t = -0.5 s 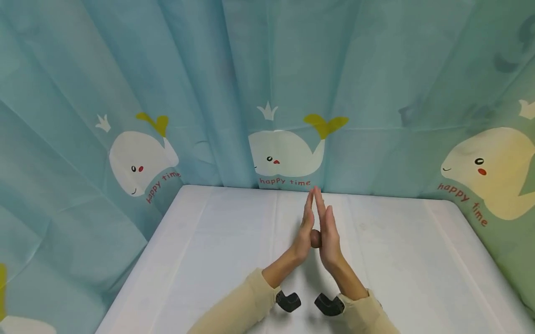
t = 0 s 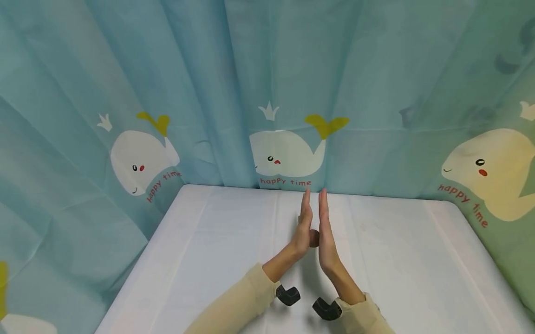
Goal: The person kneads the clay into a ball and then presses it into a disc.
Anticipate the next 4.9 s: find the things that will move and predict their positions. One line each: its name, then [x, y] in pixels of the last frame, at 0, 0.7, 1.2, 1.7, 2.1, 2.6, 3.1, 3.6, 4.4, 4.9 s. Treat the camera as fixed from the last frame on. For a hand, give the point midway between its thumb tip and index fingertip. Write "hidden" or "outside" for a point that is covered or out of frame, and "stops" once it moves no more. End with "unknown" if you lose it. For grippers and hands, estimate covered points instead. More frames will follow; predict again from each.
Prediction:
brown lump of clay: [314, 238] [315, 237] [309, 237] [308, 242] [318, 239] [314, 240] [313, 240] [314, 239] [325, 239] hidden
left hand: [308, 196] [308, 196] [303, 190] [302, 192] [310, 198] [305, 196] [306, 197] [306, 195] [303, 204] [286, 205]
right hand: [326, 200] [323, 195] [322, 203] [318, 209] [327, 197] [321, 204] [324, 201] [326, 201] [334, 201] [342, 201]

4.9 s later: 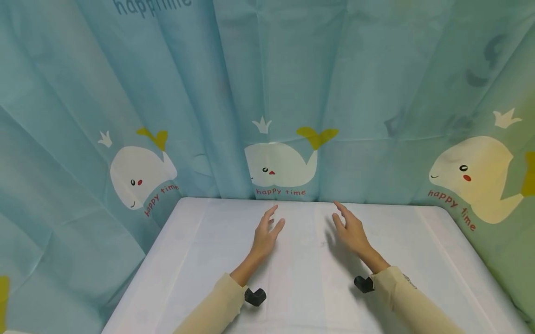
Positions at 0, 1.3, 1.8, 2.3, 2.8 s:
left hand: [281, 213] [267, 211] [266, 211] [262, 211] [259, 212]
right hand: [335, 208] [343, 215] [342, 215] [341, 215] [345, 212]

